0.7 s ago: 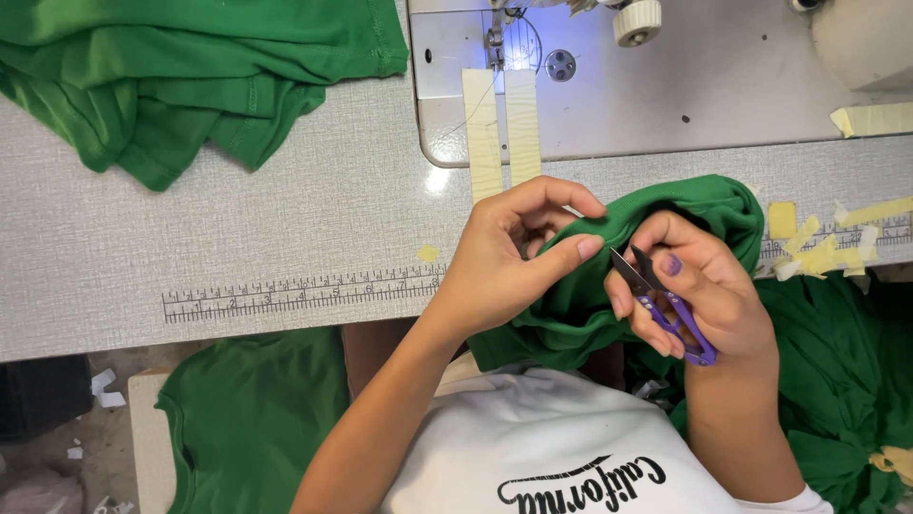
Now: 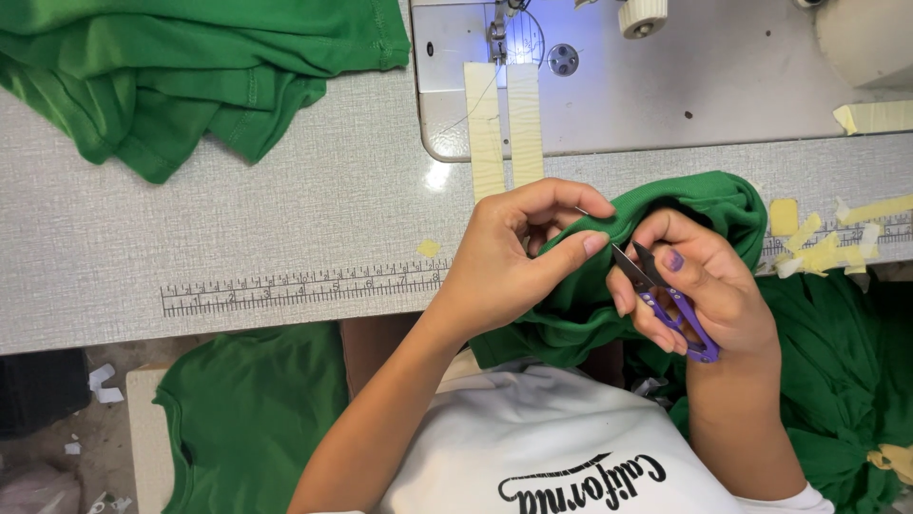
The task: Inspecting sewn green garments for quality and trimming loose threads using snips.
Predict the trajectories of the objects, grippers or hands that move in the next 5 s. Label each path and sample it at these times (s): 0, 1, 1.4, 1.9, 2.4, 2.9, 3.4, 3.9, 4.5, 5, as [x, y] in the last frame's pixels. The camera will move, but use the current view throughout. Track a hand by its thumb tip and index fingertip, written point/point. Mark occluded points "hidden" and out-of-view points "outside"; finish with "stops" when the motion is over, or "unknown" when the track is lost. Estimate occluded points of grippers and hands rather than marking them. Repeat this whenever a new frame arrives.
purple thread snips: [665, 301] [706, 297] [659, 304] [660, 297] [659, 298] [661, 315] [655, 310] [696, 302] [656, 318] [663, 312]
left hand: [600, 238]/[607, 217] [595, 232]/[577, 199] [594, 234]/[577, 197] [594, 240]/[575, 204] [600, 236]/[571, 188] [588, 238]/[557, 186] [587, 248]/[564, 196] [587, 251]/[559, 202] [587, 255]/[567, 206] [594, 262]/[573, 210]
right hand: [664, 254]/[640, 253] [728, 252]/[689, 243] [662, 257]/[640, 254] [669, 246]/[644, 247] [680, 241]/[652, 246] [672, 270]/[647, 264] [661, 262]/[640, 261] [719, 258]/[685, 256] [657, 269]/[643, 273] [678, 262]/[658, 263]

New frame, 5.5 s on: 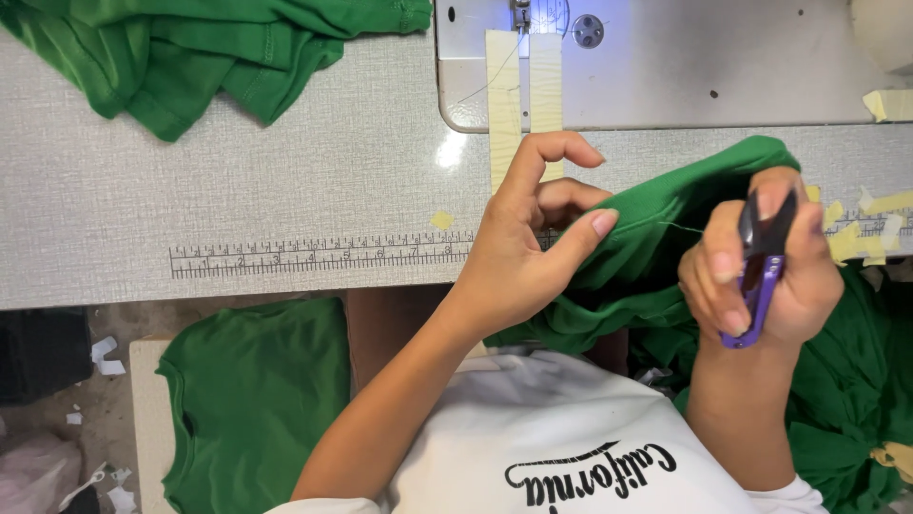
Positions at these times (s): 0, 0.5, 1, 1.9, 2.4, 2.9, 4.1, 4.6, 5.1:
green garment: [653, 233] [647, 235] [645, 236] [649, 236] [652, 234] [649, 235] [649, 236] [671, 237] [679, 244]
purple thread snips: [760, 268] [684, 288] [681, 290] [683, 289] [712, 278] [679, 293] [679, 294] [698, 303] [786, 292]
left hand: [610, 218]/[590, 172] [615, 220]/[596, 171] [611, 220]/[591, 173] [614, 220]/[592, 174] [622, 227]/[599, 184] [614, 224]/[593, 180] [616, 229]/[593, 184] [630, 237]/[603, 187] [622, 222]/[594, 185]
right hand: [796, 212]/[754, 221] [698, 241]/[680, 244] [689, 241]/[671, 246] [691, 241]/[671, 244] [728, 228]/[698, 227] [685, 248]/[669, 250] [685, 247]/[666, 247] [725, 259]/[684, 252] [827, 265]/[770, 215]

